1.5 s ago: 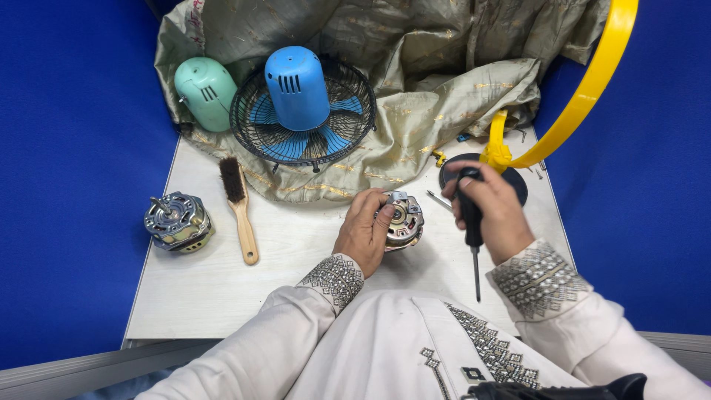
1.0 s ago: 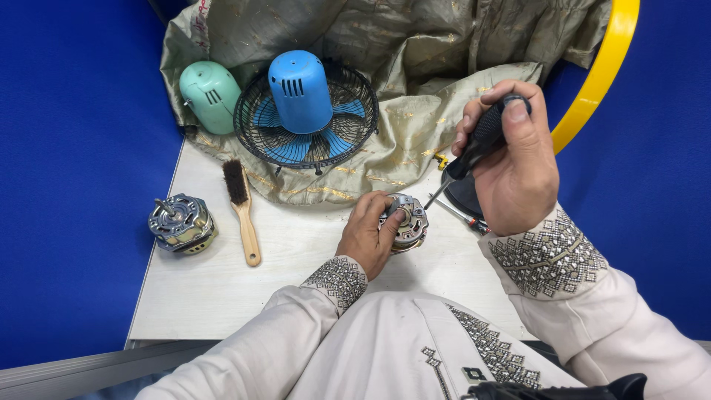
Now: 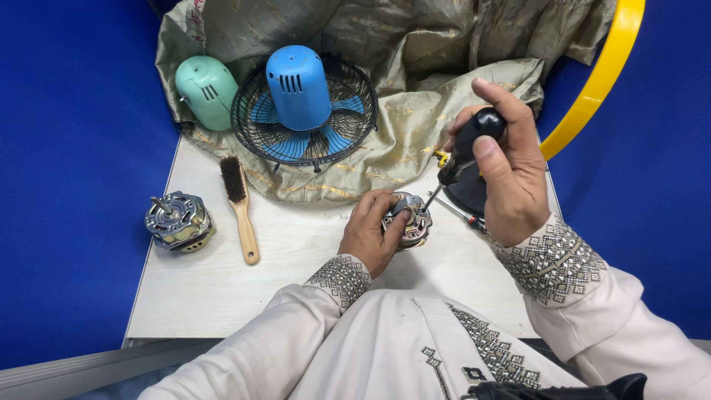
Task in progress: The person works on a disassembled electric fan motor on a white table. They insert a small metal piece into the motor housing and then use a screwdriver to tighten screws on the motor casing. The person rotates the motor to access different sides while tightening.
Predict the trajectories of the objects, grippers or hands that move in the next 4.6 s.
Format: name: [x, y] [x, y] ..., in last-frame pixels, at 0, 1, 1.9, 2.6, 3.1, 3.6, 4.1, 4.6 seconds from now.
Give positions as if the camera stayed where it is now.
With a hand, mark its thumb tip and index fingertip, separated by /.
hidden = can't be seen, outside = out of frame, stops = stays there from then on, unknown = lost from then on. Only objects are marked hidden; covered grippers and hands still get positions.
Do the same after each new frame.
black-handled screwdriver: [458, 162] [465, 161] [465, 163] [458, 156] [453, 155] [456, 156] [444, 156] [448, 160]
right hand: [476, 144]/[479, 95] [479, 146]/[486, 104] [460, 139]/[475, 104] [455, 137]/[467, 84] [455, 140]/[460, 95] [448, 138]/[463, 86] [461, 146]/[456, 92] [438, 151]/[468, 99]

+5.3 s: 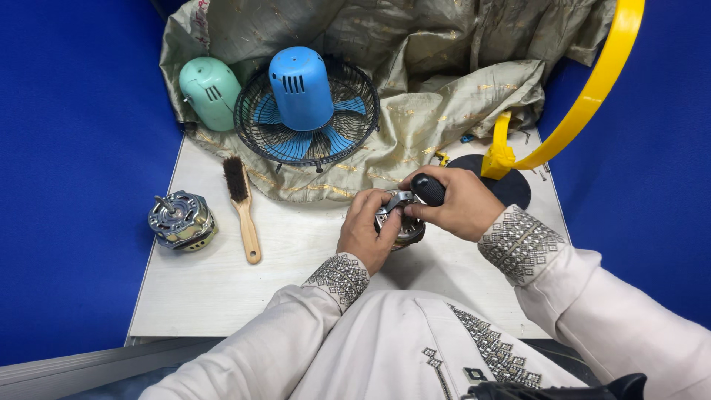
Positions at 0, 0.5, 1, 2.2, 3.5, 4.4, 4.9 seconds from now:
black-handled screwdriver: [429, 193] [429, 186] [428, 189] [486, 224] [467, 167] [443, 158] [436, 161]
left hand: [397, 213]/[389, 199] [400, 217]/[385, 196] [403, 220]/[385, 197] [408, 220]/[397, 205] [404, 220]/[394, 205] [401, 220]/[384, 198] [400, 233]/[393, 200]
right hand: [406, 212]/[406, 188] [410, 208]/[414, 189] [407, 212]/[409, 192] [464, 194]/[459, 182] [516, 128]/[491, 107] [444, 135]/[453, 90] [434, 143]/[440, 98]

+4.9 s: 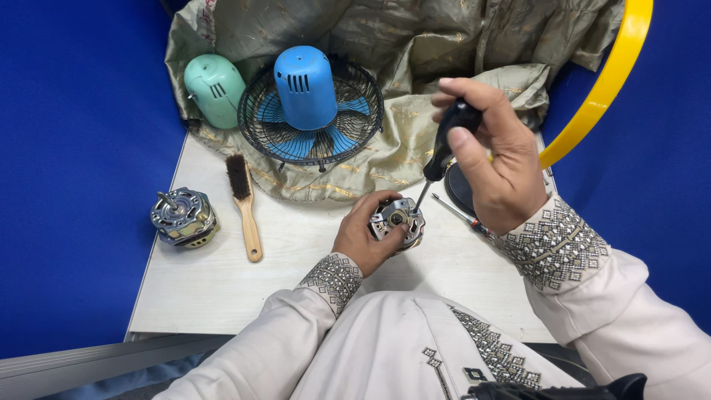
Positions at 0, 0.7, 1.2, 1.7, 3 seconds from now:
black-handled screwdriver: [441, 158] [443, 161] [446, 153] [437, 143] [444, 152]
left hand: [402, 230]/[396, 198] [402, 228]/[398, 200] [394, 217]/[385, 193] [395, 218]/[385, 194] [398, 223]/[392, 196]
right hand: [439, 140]/[446, 95] [442, 134]/[452, 93] [447, 129]/[453, 86] [434, 119]/[440, 78] [432, 125]/[444, 78]

